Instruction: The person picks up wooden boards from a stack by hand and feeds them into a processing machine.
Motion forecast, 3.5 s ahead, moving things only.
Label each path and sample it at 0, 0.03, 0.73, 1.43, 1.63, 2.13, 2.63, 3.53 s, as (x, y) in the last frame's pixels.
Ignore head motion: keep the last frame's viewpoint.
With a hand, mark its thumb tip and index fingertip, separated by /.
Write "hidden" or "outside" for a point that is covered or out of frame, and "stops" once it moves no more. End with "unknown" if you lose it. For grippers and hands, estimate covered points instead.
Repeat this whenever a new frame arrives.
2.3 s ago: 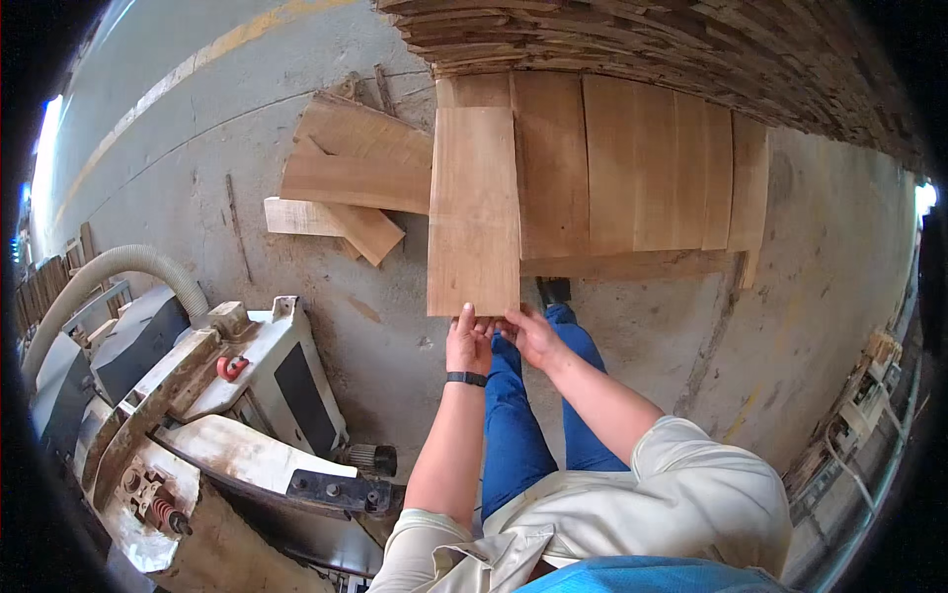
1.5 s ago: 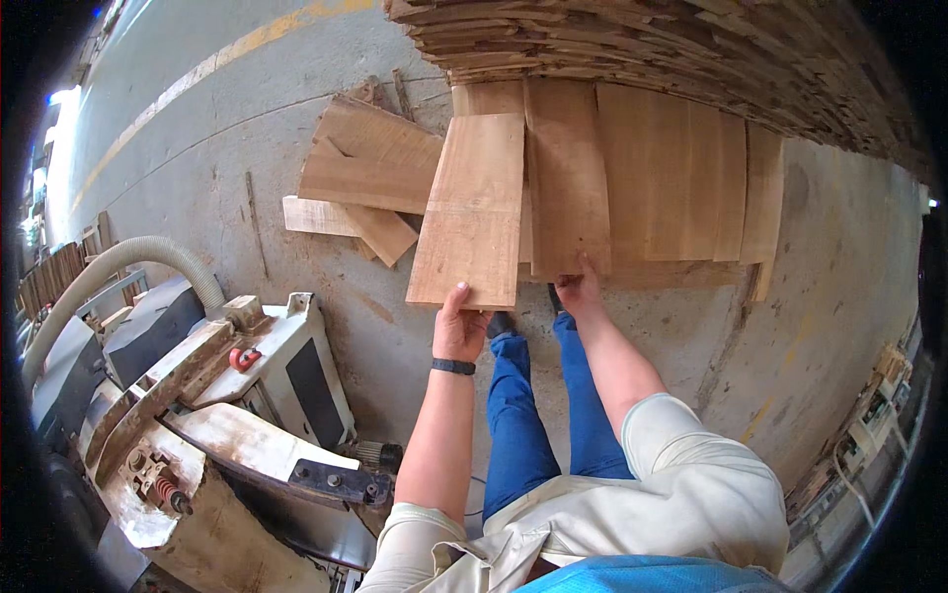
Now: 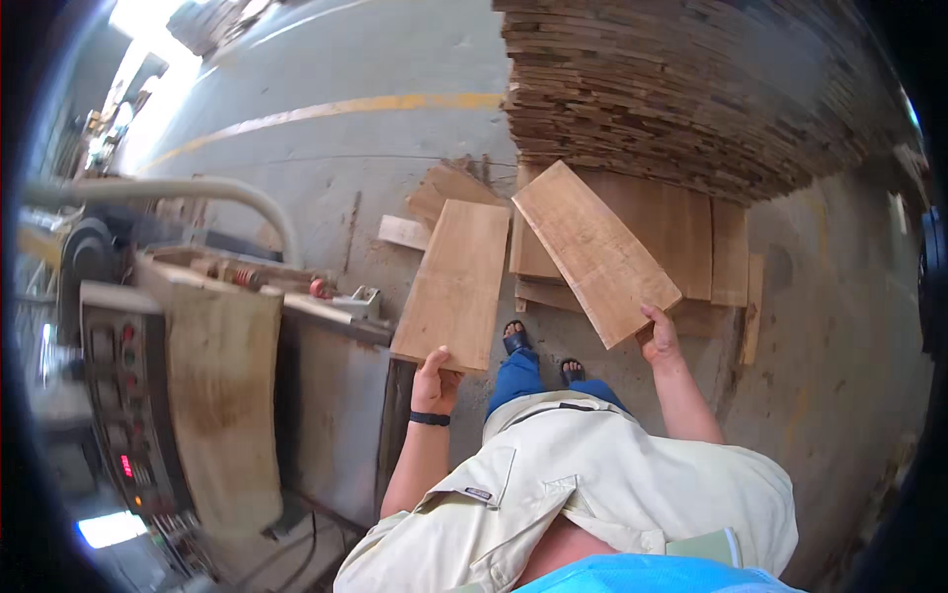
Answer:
light wooden board: (456, 285) (449, 290) (346, 518) (340, 526) (345, 507) (344, 480) (337, 473) (304, 444)
light wooden board: (595, 252) (590, 251) (455, 351) (365, 420) (366, 415) (357, 406) (341, 404) (309, 387)
left hand: (445, 353)/(444, 340) (443, 362)/(442, 347) (402, 553)/(386, 543) (415, 556)/(382, 558) (412, 536)/(386, 528) (421, 503)/(397, 492) (409, 489)/(386, 479) (334, 450)/(317, 441)
right hand: (644, 307)/(643, 292) (644, 307)/(643, 291) (556, 377)/(538, 347) (453, 444)/(414, 447) (447, 438)/(414, 444) (451, 418)/(417, 415) (419, 414)/(391, 413) (332, 388)/(316, 386)

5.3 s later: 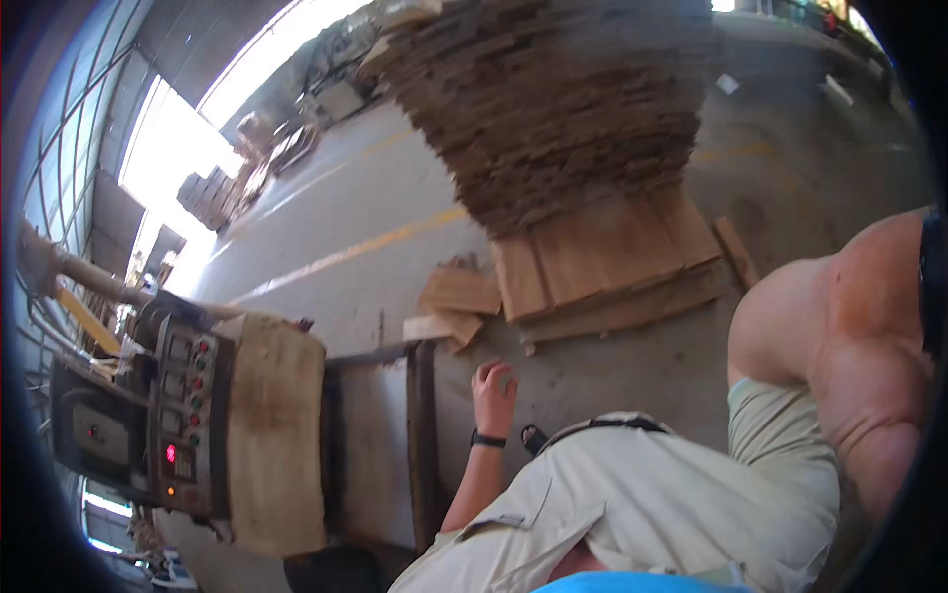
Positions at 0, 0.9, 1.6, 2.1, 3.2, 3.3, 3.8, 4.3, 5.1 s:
light wooden board: (590, 254) (590, 254) (590, 254) (590, 254) (576, 250) (576, 248) (575, 224) (560, 242) (506, 290)
light wooden board: (615, 246) (615, 246) (615, 246) (615, 246) (604, 243) (604, 241) (601, 216) (612, 237) (625, 277)
left hand: (513, 381)/(508, 370) (558, 288)/(557, 277) (576, 267)/(574, 256) (618, 280)/(614, 273) (586, 327)/(583, 325) (588, 324)/(585, 324) (574, 262)/(578, 264) (553, 284)/(550, 285) (514, 328)/(511, 334)

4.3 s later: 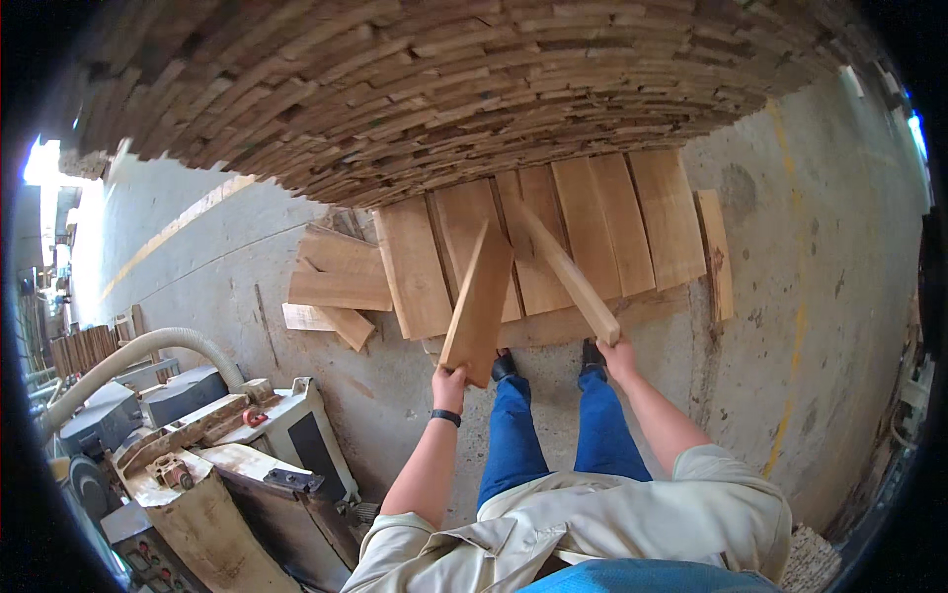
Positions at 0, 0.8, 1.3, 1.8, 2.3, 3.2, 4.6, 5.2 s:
light wooden board: (478, 304) (397, 444) outside outside (323, 577) (309, 578) (282, 568) (279, 567)
light wooden board: (569, 273) (580, 371) (448, 471) (363, 546) (307, 542) (289, 550) (263, 545) (258, 545)
left hand: (465, 364)/(461, 356) (415, 480)/(412, 468) outside outside (373, 581)/(374, 570) (351, 580)/(352, 568) (301, 567)/(300, 557) (338, 555)/(339, 547)
right hand: (599, 339)/(608, 331) (605, 384)/(604, 373) (558, 487)/(537, 459) (434, 545)/(417, 526) (368, 544)/(370, 538) (324, 543)/(329, 534) (283, 546)/(284, 528) (440, 486)/(443, 470)

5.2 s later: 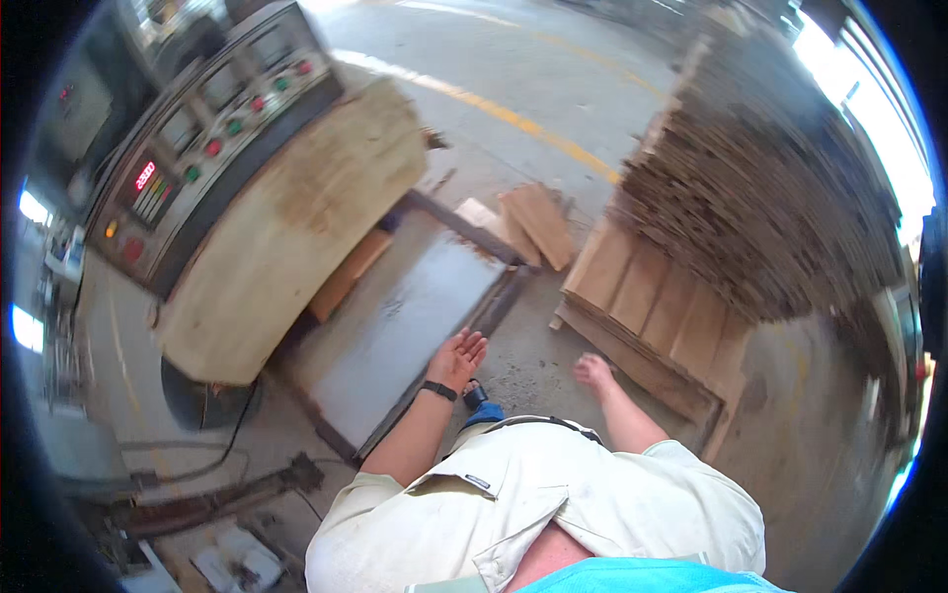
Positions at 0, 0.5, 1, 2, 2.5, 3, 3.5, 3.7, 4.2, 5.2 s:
narrow wooden board: (694, 327) (694, 327) (694, 327) (694, 327) (694, 327) (695, 322) (724, 310) (722, 306) (699, 318) (640, 337)
narrow wooden board: (710, 339) (710, 339) (710, 339) (710, 339) (710, 339) (713, 335) (741, 322) (746, 319) (736, 346) (711, 400)
left hand: (460, 337)/(467, 332) (626, 391)/(630, 387) (702, 396)/(704, 400) (675, 333)/(672, 335) (674, 375)/(669, 378) (674, 375)/(668, 378) (694, 343)/(690, 349) (706, 321)/(704, 327) (672, 341)/(665, 337) (623, 356)/(614, 356)
right hand: (579, 362)/(580, 358) (602, 530)/(602, 531) (595, 518)/(591, 519) (689, 407)/(686, 408) (683, 375)/(674, 379) (684, 372)/(678, 373) (720, 348)/(711, 348) (727, 338)/(716, 336) (717, 388)/(718, 390) (709, 424)/(705, 423)

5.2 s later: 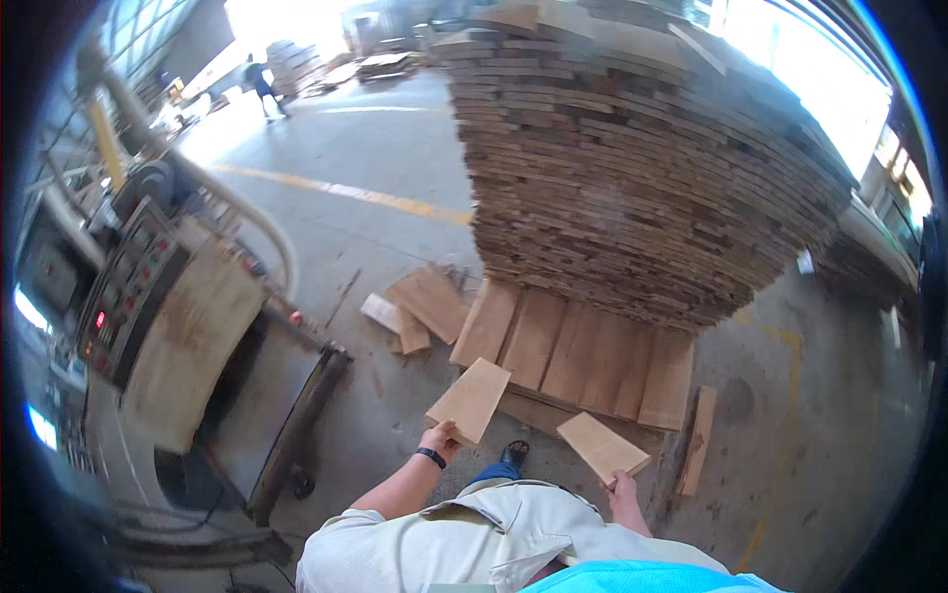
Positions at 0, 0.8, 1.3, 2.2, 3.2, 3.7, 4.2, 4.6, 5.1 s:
narrow wooden board: (470, 400) (268, 463) (243, 455) (234, 434) (218, 405) (220, 401) (218, 400) (218, 400) hidden
narrow wooden board: (603, 448) (410, 411) (284, 406) (252, 387) (239, 371) (234, 365) (234, 365) (234, 365) hidden
left hand: (452, 422)/(451, 423) (301, 510)/(302, 503) (280, 496)/(286, 492) (278, 476)/(287, 471) (239, 428)/(246, 422) (235, 418)/(242, 412) (293, 406)/(297, 404) (404, 436)/(414, 430) (523, 455)/(532, 454)
right hand: (614, 473)/(613, 471) (488, 457)/(481, 442) (341, 435)/(343, 433) (310, 409)/(315, 414) (270, 379)/(274, 384) (276, 382)/(284, 380) (453, 461)/(456, 464) (521, 572)/(525, 571) (524, 587)/(528, 583)

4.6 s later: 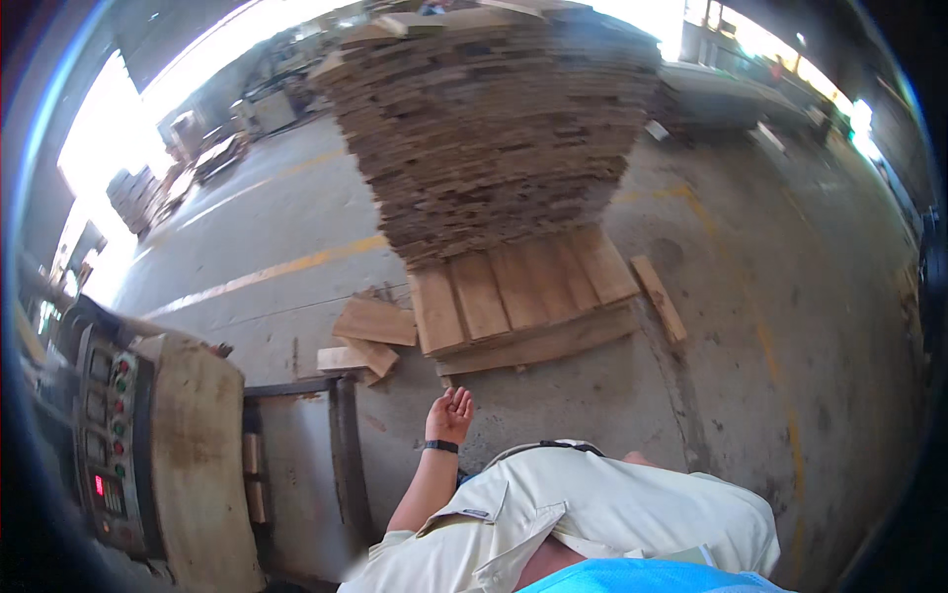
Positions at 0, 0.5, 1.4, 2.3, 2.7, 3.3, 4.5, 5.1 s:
wide wooden board: (604, 264) (604, 264) (604, 264) (604, 264) (598, 264) (610, 245) (585, 246) (588, 246)
left hand: (447, 396)/(450, 388) (548, 341)/(553, 336) (467, 361)/(467, 361) (579, 337)/(573, 342) (568, 355)/(561, 363) (590, 313)/(587, 323) (565, 280)/(561, 285) (571, 283)/(566, 286)
right hand: (616, 468)/(617, 465) (631, 471)/(630, 467) (635, 363)/(635, 367) (615, 302)/(616, 308) (618, 298)/(615, 308) (614, 288)/(613, 292) (624, 290)/(622, 307) (628, 287)/(625, 298)

